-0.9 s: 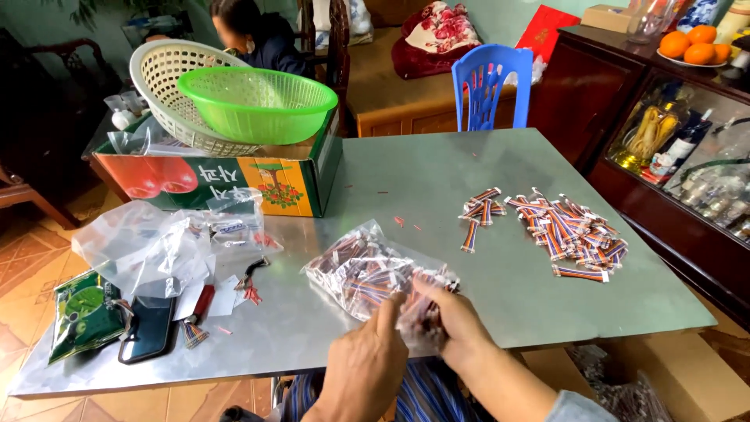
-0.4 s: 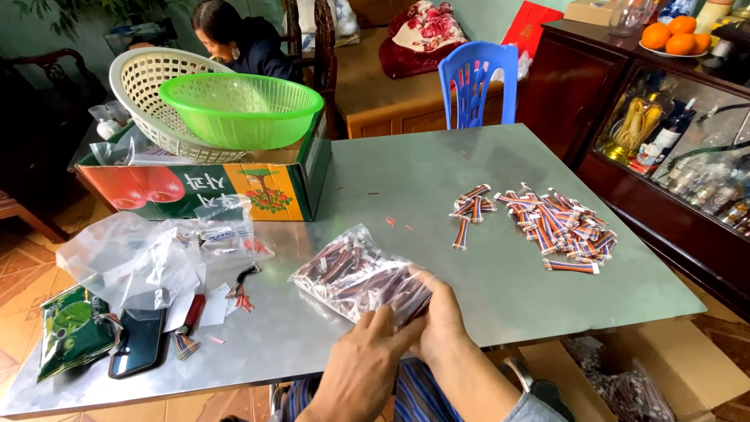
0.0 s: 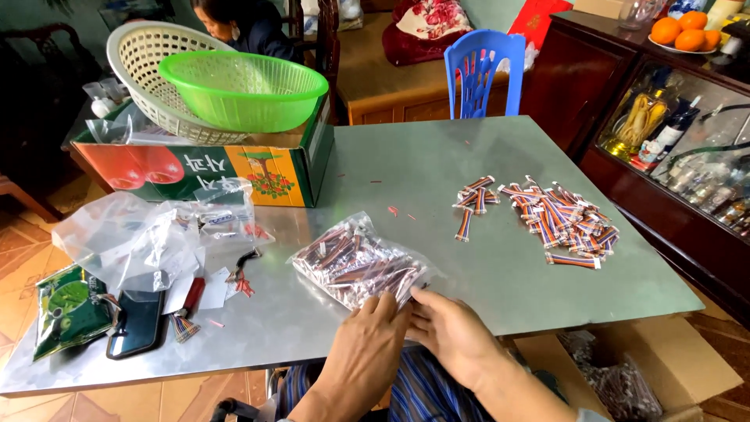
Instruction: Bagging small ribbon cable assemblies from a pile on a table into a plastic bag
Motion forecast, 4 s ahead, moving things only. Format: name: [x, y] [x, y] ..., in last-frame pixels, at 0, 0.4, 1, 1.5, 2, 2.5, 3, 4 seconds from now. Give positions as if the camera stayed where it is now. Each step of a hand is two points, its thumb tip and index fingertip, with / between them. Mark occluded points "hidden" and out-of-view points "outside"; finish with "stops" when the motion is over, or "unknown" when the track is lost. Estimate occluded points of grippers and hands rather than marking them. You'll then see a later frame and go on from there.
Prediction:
clear plastic bag filled with ribbon cables: [359, 267] [361, 267] [379, 244] [391, 262] [390, 264] [396, 271] [391, 272] [324, 202]
left hand: [395, 328]/[405, 314] [383, 328]/[393, 327] [305, 187]/[337, 186] [389, 291]/[323, 178] [397, 280]/[365, 235] [397, 295]/[367, 226] [368, 268]/[371, 250] [319, 209]/[315, 186]
right hand: [414, 294]/[406, 295] [432, 292]/[433, 307] [419, 186]/[411, 209] [438, 211]/[438, 242] [444, 201]/[433, 198] [410, 255]/[407, 261] [456, 227]/[450, 229] [432, 317]/[431, 302]

